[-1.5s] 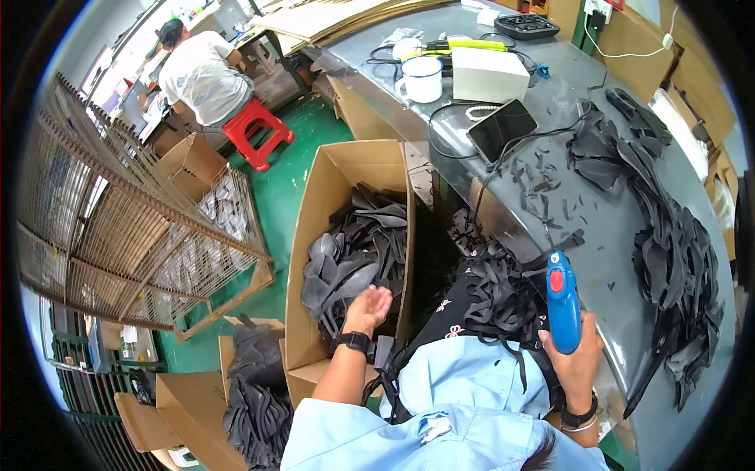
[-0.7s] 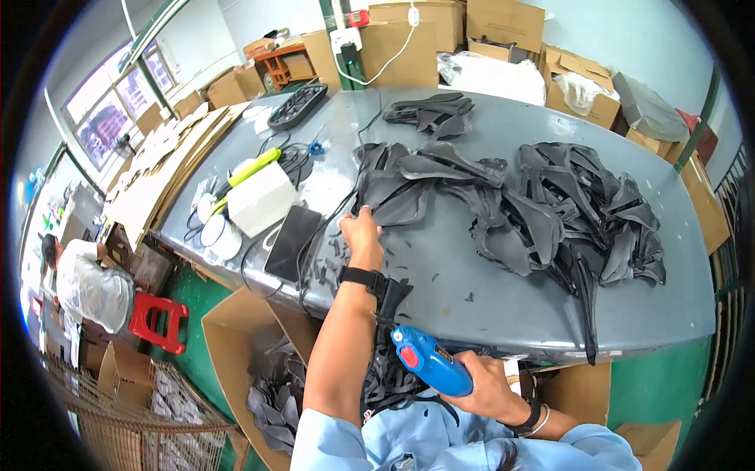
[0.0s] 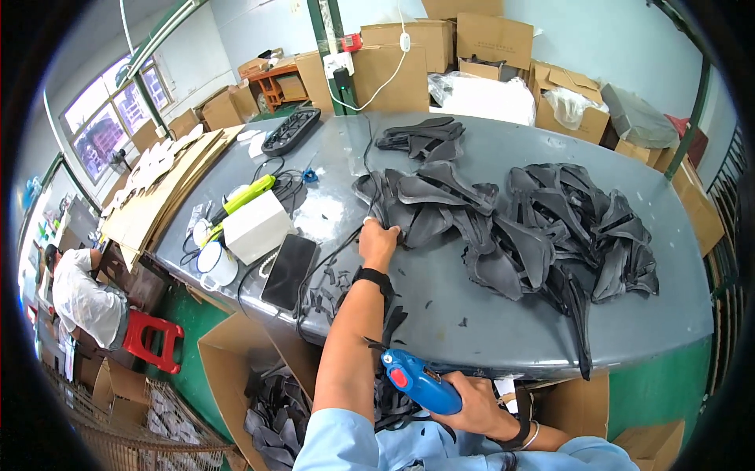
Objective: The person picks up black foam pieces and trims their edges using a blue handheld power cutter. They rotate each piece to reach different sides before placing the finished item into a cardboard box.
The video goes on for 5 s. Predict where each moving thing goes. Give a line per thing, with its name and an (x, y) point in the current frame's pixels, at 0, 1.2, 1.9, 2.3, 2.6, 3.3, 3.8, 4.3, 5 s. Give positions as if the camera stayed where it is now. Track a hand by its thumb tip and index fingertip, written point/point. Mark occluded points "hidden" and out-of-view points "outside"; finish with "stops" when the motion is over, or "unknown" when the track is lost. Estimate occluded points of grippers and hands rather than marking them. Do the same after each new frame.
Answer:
blue handheld power cutter: (422, 383) (440, 338) (430, 339) (503, 284) (431, 314) (431, 287) (465, 309) (530, 282) (517, 280)
black forked foam piece: (401, 214) (401, 401) (362, 413) (388, 381) (392, 374) (359, 389) (427, 380) (472, 357) (460, 357)
black forked foam piece: hidden (415, 373) (390, 379) (414, 336) (418, 319) (387, 336) stops
bunch of black foam scraps: (392, 403) (392, 403) (392, 403) (392, 403) (392, 403) (392, 403) (392, 403) (389, 408) (336, 374)
left hand: (391, 223)/(376, 218) (351, 340)/(342, 333) (319, 405)/(312, 399) (341, 372)/(339, 374) (350, 361)/(347, 360) (314, 381)/(310, 381) (377, 382)/(386, 383) (377, 407)/(377, 397) (342, 384)/(320, 375)
right hand: (427, 410)/(442, 383) (433, 375)/(458, 345) (440, 377)/(452, 345) (475, 327)/(495, 301) (437, 350)/(451, 322) (441, 316)/(454, 299) (462, 355)/(478, 325) (509, 332)/(522, 300) (497, 334)/(510, 301)

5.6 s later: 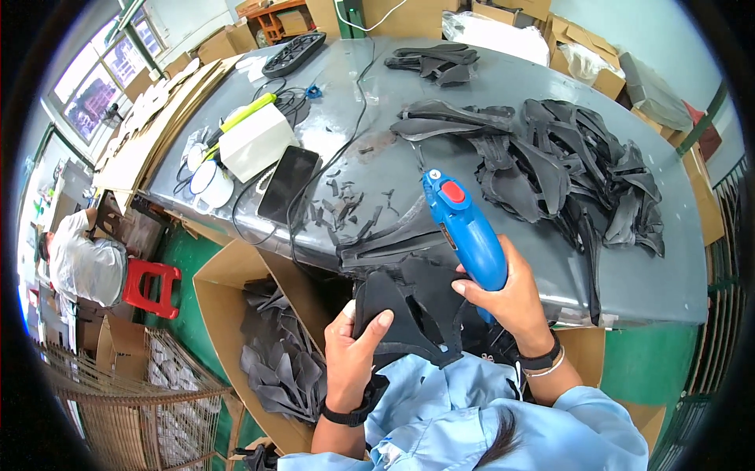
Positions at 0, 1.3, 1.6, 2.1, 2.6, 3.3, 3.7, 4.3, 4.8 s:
blue handheld power cutter: (466, 232) (387, 334) (391, 331) (438, 220) (415, 269) (386, 339) (395, 332) (398, 336) (390, 341)
black forked foam piece: (410, 309) (326, 276) (349, 275) (402, 320) (296, 350) (268, 377) (246, 356) (249, 353) (254, 372)
left hand: (391, 312)/(387, 300) (321, 327)/(300, 301) (338, 330)/(319, 301) (352, 367)/(353, 341) (289, 342)/(307, 291) (265, 365)/(263, 316) (249, 336)/(264, 298) (270, 332)/(260, 297) (297, 329)/(282, 303)
right hand: (456, 284)/(474, 249) (399, 375)/(418, 331) (402, 376)/(423, 327) (429, 288)/(449, 239) (407, 335)/(435, 274) (415, 376)/(419, 335) (425, 361)/(427, 323) (429, 363)/(428, 332) (417, 371)/(420, 337)

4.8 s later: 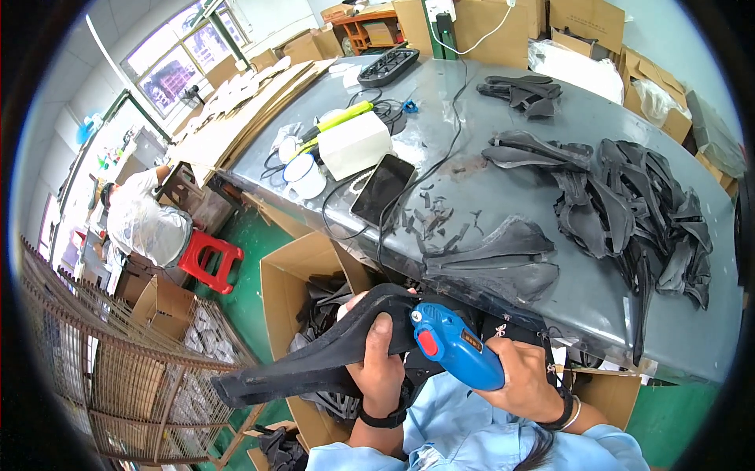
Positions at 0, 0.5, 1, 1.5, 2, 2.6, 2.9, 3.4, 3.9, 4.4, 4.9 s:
black forked foam piece: (330, 351) (309, 301) (360, 323) (373, 340) (356, 371) (329, 368) (310, 347) (310, 336) (333, 326) (351, 344) (359, 344)
left hand: (384, 318)/(373, 293) (398, 317)/(396, 295) (441, 324)/(440, 304) (453, 377)/(459, 316) (363, 322)/(353, 295) (394, 335)/(396, 310) (385, 332)/(392, 310) (415, 341)/(429, 317) (316, 307)/(295, 274) (348, 327)/(329, 308) (375, 325)/(365, 301)
right hand: (473, 378)/(485, 346) (480, 377)/(487, 346) (468, 397)/(478, 360) (467, 382)/(479, 332) (479, 380)/(492, 341) (487, 380)/(494, 343) (492, 375)/(495, 347) (486, 384)/(487, 355) (480, 376)/(485, 350) (464, 386)/(472, 350) (472, 380)/(477, 348)

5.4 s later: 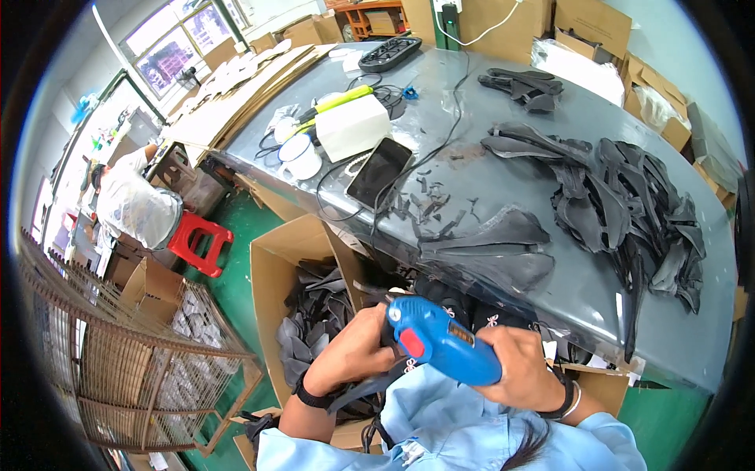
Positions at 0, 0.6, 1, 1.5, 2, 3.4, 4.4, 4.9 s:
blue handheld power cutter: (444, 341) (500, 249) (458, 321) (457, 326) (446, 339) (547, 291) (542, 286) (517, 298)
black forked foam piece: (375, 374) (420, 302) (344, 310) (329, 293) (331, 291) hidden hidden hidden
black forked foam piece: (495, 251) (495, 251) (495, 251) (495, 251) (495, 251) (492, 242) (484, 338) (470, 339)
left hand: (407, 350)/(418, 320) (421, 312)/(433, 288) (359, 319)/(339, 288) (347, 309)/(351, 279) (379, 315)/(383, 298) (480, 277)/(478, 260) (391, 279)/(399, 279) (448, 290)/(441, 289)
right hand: (467, 372)/(476, 336) (473, 307)/(510, 265) (458, 359)/(491, 326) (473, 357)/(489, 325) (468, 369)/(477, 339) (510, 326)/(542, 306) (521, 327)/(541, 300) (507, 342)/(526, 310)

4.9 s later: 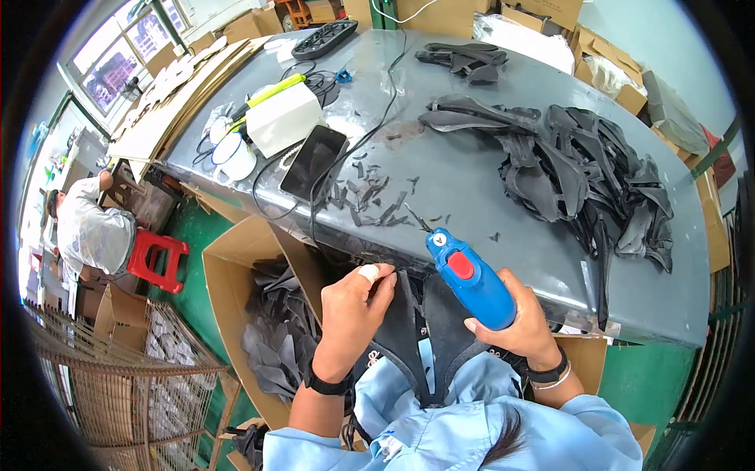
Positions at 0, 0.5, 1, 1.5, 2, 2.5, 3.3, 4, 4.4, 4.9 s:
blue handheld power cutter: (471, 280) (481, 271) (421, 321) (405, 337) (421, 266) (434, 254) (412, 330) stops
black forked foam piece: (425, 330) (425, 333) (367, 289) (349, 279) (415, 352) (359, 329) (277, 354) (260, 342) (265, 343) (252, 328)
left hand: (395, 280)/(387, 280) (373, 287)/(379, 282) (329, 303)/(329, 297) (335, 317)/(328, 299) (396, 316)/(399, 308) (364, 326)/(404, 287) (282, 349)/(289, 289) (314, 305)/(301, 273) (306, 308)/(296, 280) (332, 298)/(323, 276)
right hand: (466, 329)/(482, 291) (473, 319)/(487, 281) (428, 361)/(447, 318) (429, 372)/(432, 334) (422, 330)/(445, 276) (438, 332)/(447, 264) (422, 374)/(438, 326) (439, 357)/(447, 323) (437, 358)/(444, 323) (428, 365)/(444, 326)

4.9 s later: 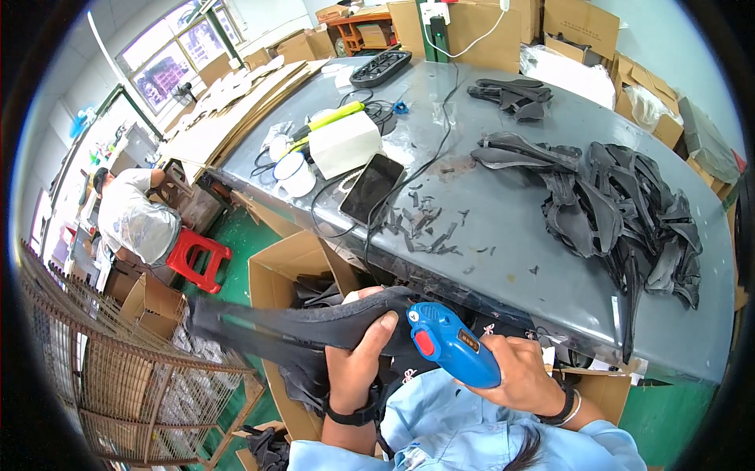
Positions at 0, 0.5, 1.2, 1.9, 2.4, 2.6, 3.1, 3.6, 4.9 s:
blue handheld power cutter: (454, 345) (444, 356) (462, 319) (444, 341) (446, 344) (449, 343) (456, 349) (446, 358) (437, 345)
black forked foam piece: (309, 330) (335, 304) (368, 325) (342, 363) (339, 365) (340, 367) (309, 345) (303, 345) (356, 351)
left hand: (386, 311)/(380, 292) (403, 323)/(410, 304) (443, 364)/(451, 320) (344, 312)/(334, 284) (355, 318)/(348, 291) (370, 318)/(360, 291) (379, 328)/(387, 311) (401, 338)/(407, 317) (361, 327)/(342, 299)
right hand: (462, 382)/(481, 347) (462, 392)/(469, 354) (463, 364)/(481, 318) (457, 377)/(472, 342) (464, 380)/(470, 341) (464, 379)/(473, 339) (480, 377)/(483, 346) (473, 385)/(475, 357) (454, 380)/(463, 349)

